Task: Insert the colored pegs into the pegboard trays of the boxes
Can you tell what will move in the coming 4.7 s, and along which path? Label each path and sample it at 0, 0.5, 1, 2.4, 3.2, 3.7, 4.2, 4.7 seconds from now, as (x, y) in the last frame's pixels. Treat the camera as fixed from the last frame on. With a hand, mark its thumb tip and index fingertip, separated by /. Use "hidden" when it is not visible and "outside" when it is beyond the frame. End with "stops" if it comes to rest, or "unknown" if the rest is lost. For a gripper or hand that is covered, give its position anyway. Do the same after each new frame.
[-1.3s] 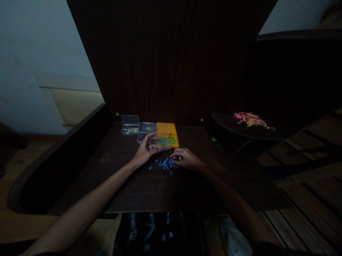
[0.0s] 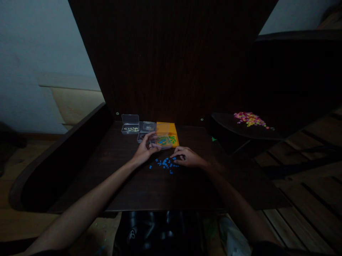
right hand: (174, 162)/(170, 159) (175, 161)/(174, 158) (177, 161)/(175, 160) (176, 161)/(174, 159) (177, 161)/(174, 160) (177, 162)/(173, 158) (175, 161)/(176, 159) (175, 160)/(178, 160)

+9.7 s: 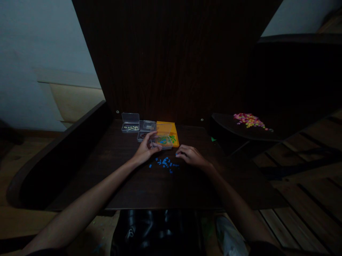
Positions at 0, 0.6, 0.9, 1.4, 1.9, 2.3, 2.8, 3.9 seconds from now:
clear plastic box: (161, 142) (164, 144) (164, 145) (164, 144) (162, 143) (162, 142) (162, 142) (166, 148)
small blue pegs: (177, 156) (168, 145) (167, 146) hidden hidden hidden hidden hidden
left hand: (162, 149)/(157, 133) (164, 152)/(161, 135) (164, 153)/(161, 135) (164, 152)/(160, 135) (163, 150)/(158, 133) (162, 149)/(157, 133) (162, 149)/(158, 133) (166, 156)/(164, 139)
right hand: (177, 155)/(176, 156) (169, 145)/(170, 146) (167, 147)/(168, 147) (172, 142)/(171, 145) (170, 166)/(175, 165) (171, 167)/(172, 164) (170, 164)/(171, 162) (173, 153)/(172, 151)

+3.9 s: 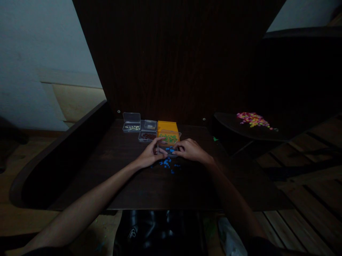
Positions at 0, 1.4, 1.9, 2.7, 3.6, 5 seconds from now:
left hand: (167, 157)/(166, 139) (164, 150)/(160, 134) (164, 149)/(160, 134) (163, 149)/(160, 134) (164, 150)/(161, 134) (166, 153)/(163, 136)
right hand: (174, 153)/(173, 151) (171, 162)/(171, 160) (172, 161)/(170, 160) (169, 161)/(172, 159) (170, 159)/(172, 159) (166, 146)/(165, 147)

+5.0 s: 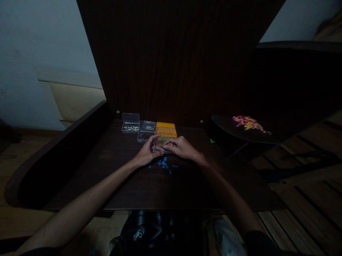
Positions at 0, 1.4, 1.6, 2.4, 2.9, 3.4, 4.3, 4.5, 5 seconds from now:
right hand: (165, 147)/(164, 147) (168, 160)/(163, 157) (167, 161)/(162, 158) (165, 163)/(162, 157) (166, 162)/(162, 159) (168, 161)/(165, 155) (166, 161)/(162, 159) (166, 161)/(163, 159) (169, 161)/(166, 155)

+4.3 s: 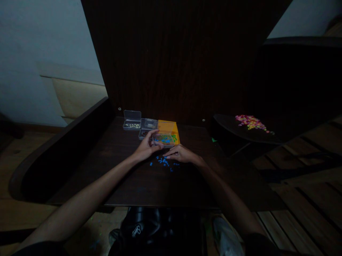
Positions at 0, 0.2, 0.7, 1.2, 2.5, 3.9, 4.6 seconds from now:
right hand: (167, 159)/(163, 157) (167, 159)/(164, 157) (170, 159)/(167, 153) (170, 159)/(169, 156) (171, 160)/(171, 157) (170, 160)/(169, 157) (169, 159)/(168, 158)

